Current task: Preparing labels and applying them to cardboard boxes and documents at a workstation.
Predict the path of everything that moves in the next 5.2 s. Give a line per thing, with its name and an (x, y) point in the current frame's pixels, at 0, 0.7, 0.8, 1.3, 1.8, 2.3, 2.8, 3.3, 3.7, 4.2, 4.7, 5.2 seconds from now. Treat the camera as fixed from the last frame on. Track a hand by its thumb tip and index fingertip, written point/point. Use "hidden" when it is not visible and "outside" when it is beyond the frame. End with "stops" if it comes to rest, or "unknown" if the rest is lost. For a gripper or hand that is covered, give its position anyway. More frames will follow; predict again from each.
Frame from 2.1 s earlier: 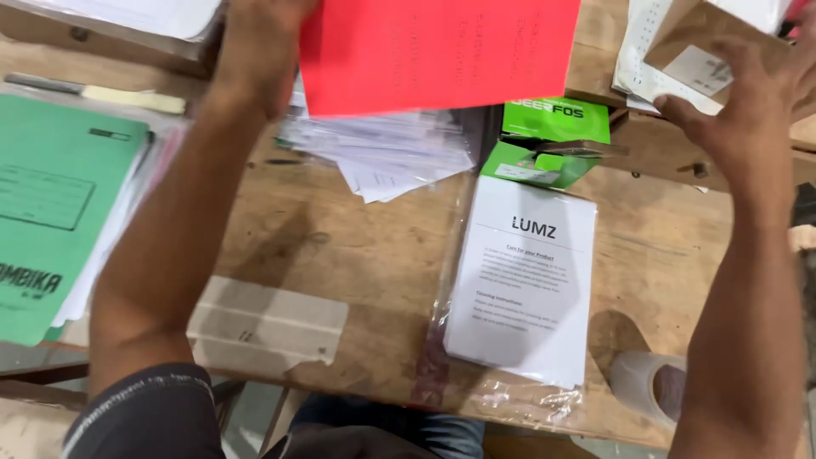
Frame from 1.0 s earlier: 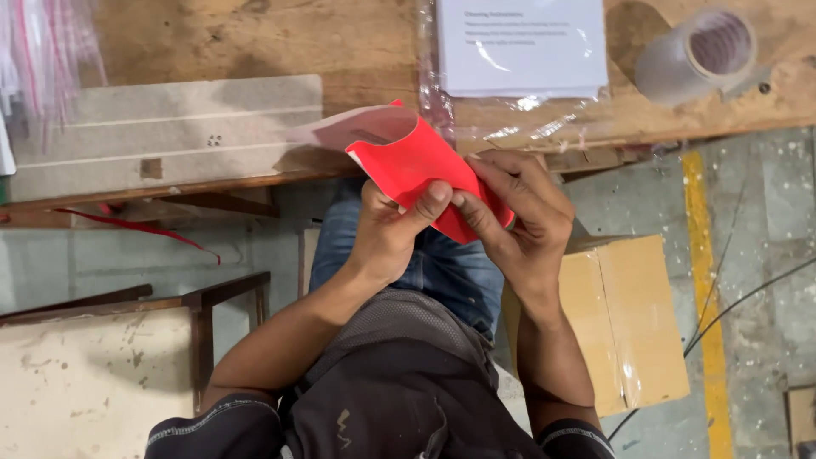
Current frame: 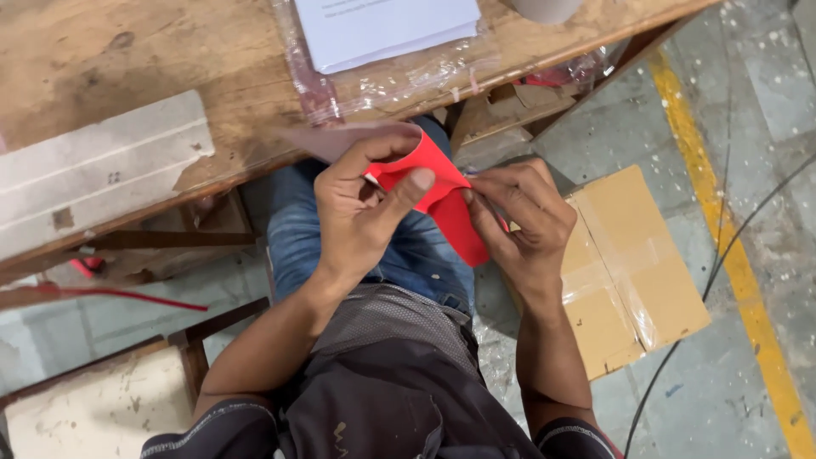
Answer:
red HARDWARE ENCLOSED label sheet: (431, 181) (374, 237) (369, 244) (372, 255) (350, 246) (382, 285) (353, 221) (321, 196) (310, 227) (306, 240) (338, 223) (287, 212)
left hand: (427, 180)/(422, 151) (370, 197)/(370, 181) (361, 201)/(360, 184) (363, 208)/(359, 192) (304, 265)/(299, 264) (276, 328)/(277, 329) (199, 363)/(222, 249) (292, 221)/(291, 191) (278, 234)/(280, 224) (268, 228)/(280, 206) (299, 195)/(309, 180) (264, 138)/(281, 110)
right hand: (465, 196)/(470, 181) (385, 199)/(383, 177) (378, 201)/(373, 181) (393, 191)/(389, 183) (434, 199)/(439, 135) (398, 236)/(375, 212) (423, 163)/(434, 85) (365, 177)/(353, 147) (295, 214)/(264, 171) (326, 134)/(314, 23) (356, 64)/outside (315, 109)/(291, 93)

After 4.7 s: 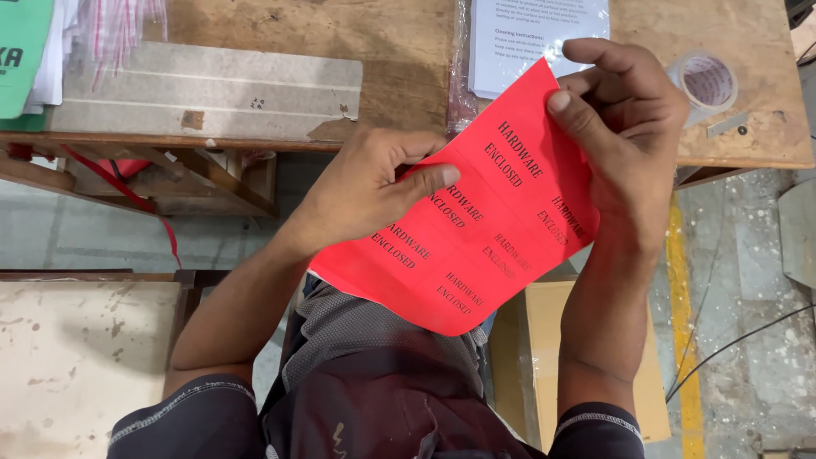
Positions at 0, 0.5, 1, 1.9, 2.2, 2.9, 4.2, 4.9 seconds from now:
red HARDWARE ENCLOSED label sheet: (472, 210) (394, 189) (354, 94) (336, 85) (338, 84) (333, 82) (316, 78) (305, 77)
left hand: (458, 174)/(464, 167) (404, 123)/(432, 107) (369, 35)/(372, 19) (363, 67)/(371, 30) (366, 70)/(371, 30) (364, 73)/(370, 31) (367, 62)/(368, 34) (365, 61)/(368, 36)
right hand: (555, 97)/(576, 49) (469, 118)/(460, 98) (404, 33)/(409, 27) (390, 38)/(385, 26) (390, 39)/(385, 28) (386, 33)/(385, 26) (404, 52)/(404, 44) (423, 79)/(404, 65)

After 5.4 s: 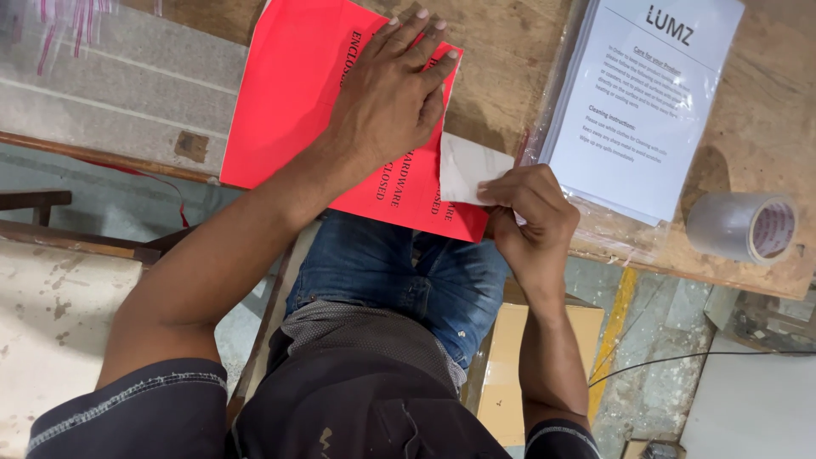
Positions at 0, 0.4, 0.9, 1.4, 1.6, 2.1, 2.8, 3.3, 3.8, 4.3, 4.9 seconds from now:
red HARDWARE ENCLOSED label sheet: (351, 117) (361, 114) (372, 99) (389, 84) (384, 83) (385, 71) (384, 66) (376, 40) (376, 40) (369, 51) (412, 101)
single red HARDWARE ENCLOSED label: hidden hidden hidden hidden (486, 138) (484, 144) (506, 131) (586, 214) (527, 117) (538, 126) (553, 133)
left hand: (434, 89)/(451, 53) (438, 81)/(456, 44) (423, 180)/(430, 140) (406, 195)/(426, 137) (407, 192)/(428, 132) (410, 187)/(429, 125) (408, 173)/(439, 143) (483, 186)/(513, 149) (493, 137)/(487, 84) (359, 207)/(390, 128) (365, 130)/(366, 69)
right hand: (507, 211)/(491, 191) (516, 170)/(521, 161) (521, 100)/(521, 83) (512, 88)/(510, 98) (508, 98)/(517, 117) (516, 104)/(522, 122) (568, 98)/(565, 106) (652, 186)/(654, 183) (554, 135)/(553, 128) (569, 139)/(567, 143) (588, 144)/(585, 148)

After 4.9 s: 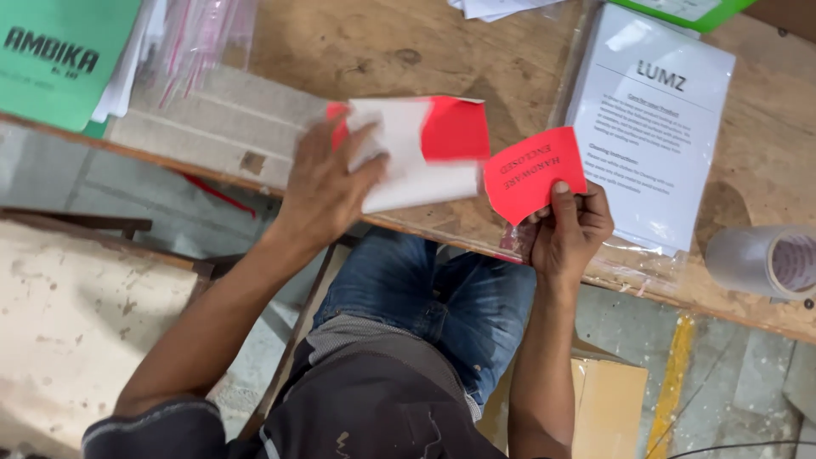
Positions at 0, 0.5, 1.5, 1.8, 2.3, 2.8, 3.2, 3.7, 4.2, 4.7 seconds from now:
red HARDWARE ENCLOSED label sheet: (411, 150) (382, 57) hidden hidden hidden hidden hidden hidden hidden hidden
single red HARDWARE ENCLOSED label: (534, 173) (551, 175) (551, 177) (558, 173) (560, 200) (542, 237) (548, 275) (537, 390) (499, 403) (489, 402)
left hand: (373, 172)/(370, 126) (385, 100)/(379, 47) unknown
right hand: (566, 182)/(564, 186) (582, 188)/(579, 190) (586, 191)/(582, 186) (584, 192)/(578, 192) (549, 251)/(554, 229) (553, 296)/(555, 286) (563, 327)/(562, 318) (499, 408)/(536, 397) (470, 445)/(505, 430) (492, 446)/(503, 431)

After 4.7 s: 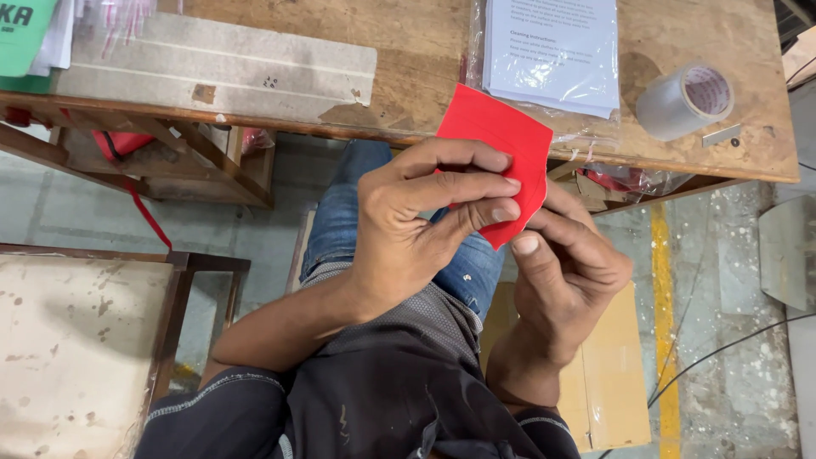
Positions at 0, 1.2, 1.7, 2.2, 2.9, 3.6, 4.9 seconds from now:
single red HARDWARE ENCLOSED label: (497, 159) (443, 148) (442, 149) (446, 148) (473, 155) (465, 145) (473, 146)
left hand: (514, 207)/(512, 183) (466, 215)/(486, 194) (461, 210)/(482, 189) (461, 207)/(487, 185) (488, 208)/(512, 183) (475, 206)/(510, 181) (482, 214)/(521, 186)
right hand: (517, 235)/(523, 211) (498, 234)/(496, 220) (492, 229)/(491, 215) (487, 223)/(484, 209) (510, 222)/(498, 219) (504, 220)/(502, 209) (511, 224)/(512, 215)

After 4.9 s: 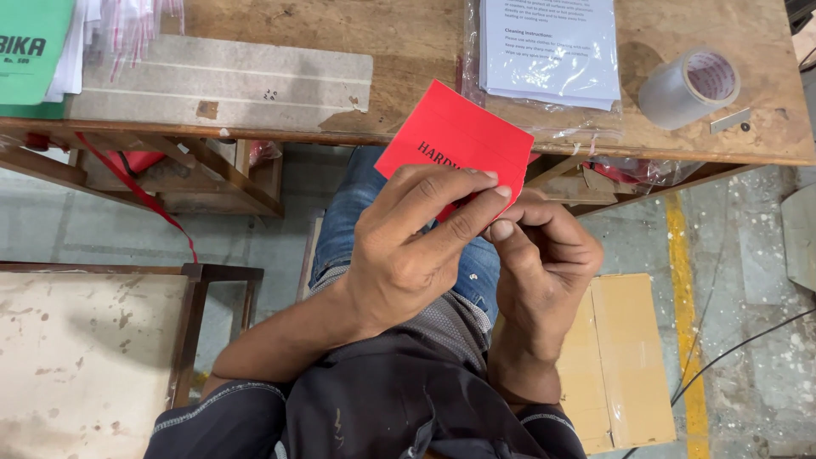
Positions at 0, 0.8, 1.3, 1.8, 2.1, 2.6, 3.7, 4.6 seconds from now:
single red HARDWARE ENCLOSED label: (458, 153) (460, 151) (468, 174) (488, 183) (484, 179) (458, 180) (506, 191) (453, 150)
left hand: (471, 219)/(502, 189) (486, 222)/(515, 195) (492, 240)/(492, 198) (481, 223)/(486, 208) (478, 216)/(480, 201) (469, 229)/(481, 202) (482, 215)/(485, 199) (478, 233)/(488, 200)
right hand: (502, 227)/(502, 218) (512, 221)/(509, 218) (512, 221)/(508, 211) (504, 219)/(497, 220) (509, 218)/(506, 213) (506, 217)/(501, 205) (511, 212)/(509, 204) (499, 223)/(502, 206)

